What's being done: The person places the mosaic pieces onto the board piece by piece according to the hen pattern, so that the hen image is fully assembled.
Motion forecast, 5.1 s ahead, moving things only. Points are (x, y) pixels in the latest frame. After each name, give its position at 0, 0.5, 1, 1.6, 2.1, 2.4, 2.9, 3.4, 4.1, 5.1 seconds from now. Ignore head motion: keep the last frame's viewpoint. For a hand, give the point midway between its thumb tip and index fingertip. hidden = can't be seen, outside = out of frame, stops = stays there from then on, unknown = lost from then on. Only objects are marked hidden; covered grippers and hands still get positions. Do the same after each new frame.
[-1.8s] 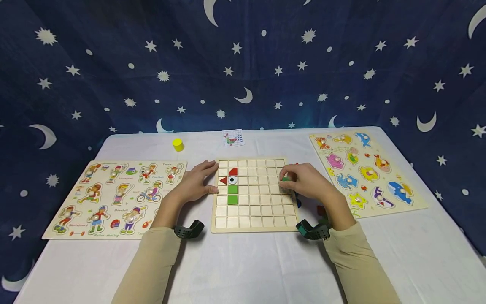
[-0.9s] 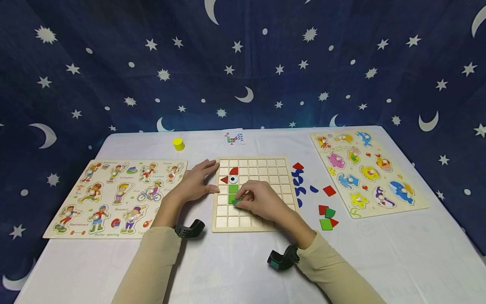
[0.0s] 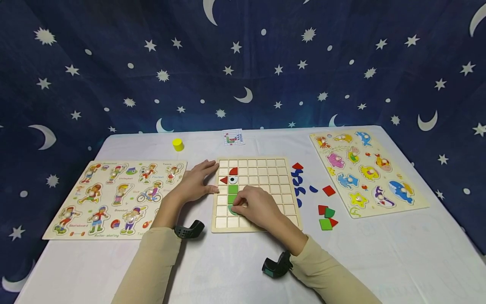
light green square tile: (325, 225) (325, 225) (325, 225) (325, 225) (325, 225) (325, 223) (324, 223) (322, 222) (274, 207) (245, 210)
right hand: (233, 210) (234, 204) (236, 200) (294, 197) (325, 227) (325, 229) (325, 229) (322, 227) (274, 210) (243, 212)

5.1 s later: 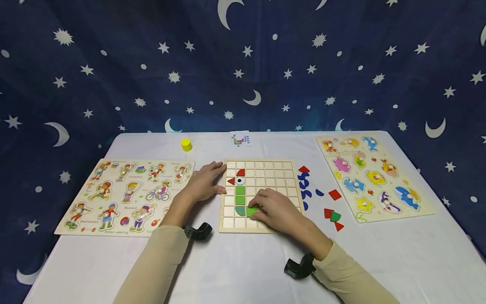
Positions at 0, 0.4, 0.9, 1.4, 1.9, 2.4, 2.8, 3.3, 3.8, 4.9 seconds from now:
dark green quarter-circle tile: (335, 217) (335, 217) (335, 217) (327, 213) (320, 209) (313, 205) (312, 204) (312, 203) (303, 191) (262, 210)
red quarter-circle tile: (328, 213) (328, 213) (328, 213) (328, 213) (327, 208) hidden hidden hidden hidden (325, 203)
right hand: (250, 213) (250, 212) (250, 214) (286, 194) (323, 198) (308, 187) (316, 207) (314, 207) (304, 196) (263, 213)

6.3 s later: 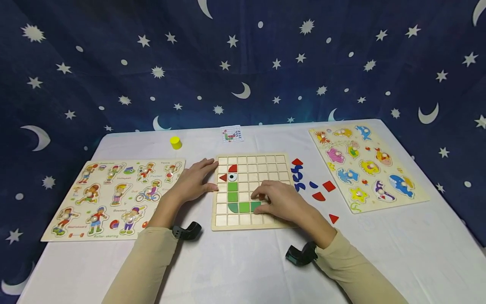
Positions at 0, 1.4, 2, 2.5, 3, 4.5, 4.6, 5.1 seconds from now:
red triangle tile: (333, 218) (325, 214) (305, 198) (305, 198) (305, 197) (244, 219) stops
right hand: (255, 206) (314, 188) (307, 200) (308, 201) (307, 201) (246, 219) stops

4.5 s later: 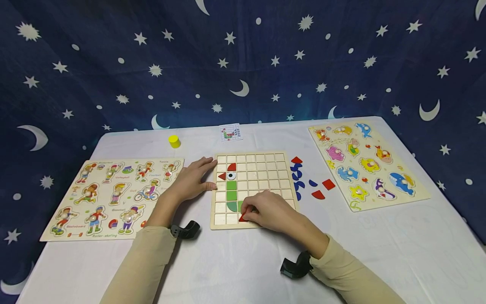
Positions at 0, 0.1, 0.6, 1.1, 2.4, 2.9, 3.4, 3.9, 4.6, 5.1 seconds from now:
red quarter-circle tile: (296, 160) (296, 160) (296, 160) (296, 160) (296, 161) (297, 155) (271, 158) (244, 185) (242, 194) (243, 195)
right hand: (245, 218) (245, 218) (244, 220) (244, 220) (297, 160) (299, 155) (272, 156) (246, 185) (246, 192) (246, 195)

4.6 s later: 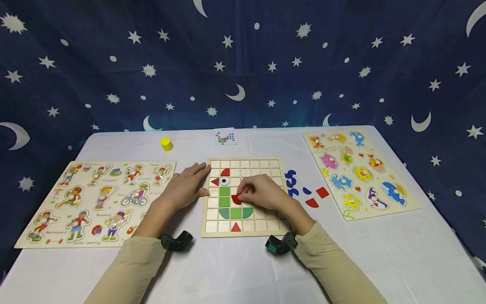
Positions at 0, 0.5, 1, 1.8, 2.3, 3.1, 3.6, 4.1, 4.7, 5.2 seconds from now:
red square tile: (322, 193) (322, 193) (322, 193) (322, 193) (319, 190) (316, 187) (308, 182) (305, 180) (275, 181) (251, 197)
right hand: (240, 198) (239, 201) (238, 201) (239, 202) (268, 186) (315, 188) (310, 185) (309, 182) (278, 183) (253, 200)

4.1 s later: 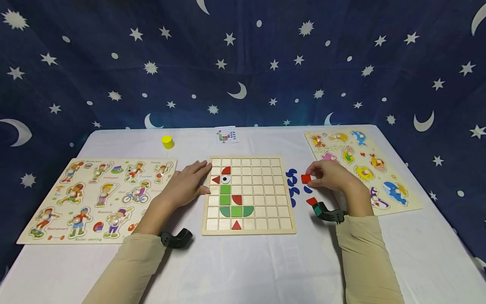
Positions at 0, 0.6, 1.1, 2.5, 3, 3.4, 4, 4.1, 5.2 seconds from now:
red square tile: (306, 179) (276, 180) (252, 196) (248, 199) stops
red quarter-circle tile: (311, 201) (311, 201) (311, 201) (311, 201) (311, 201) (311, 201) (311, 201) (310, 201) (299, 200)
right hand: (310, 181) (279, 182) (254, 199) (251, 200) (250, 200) (248, 203) (244, 199) (255, 191) (302, 196)

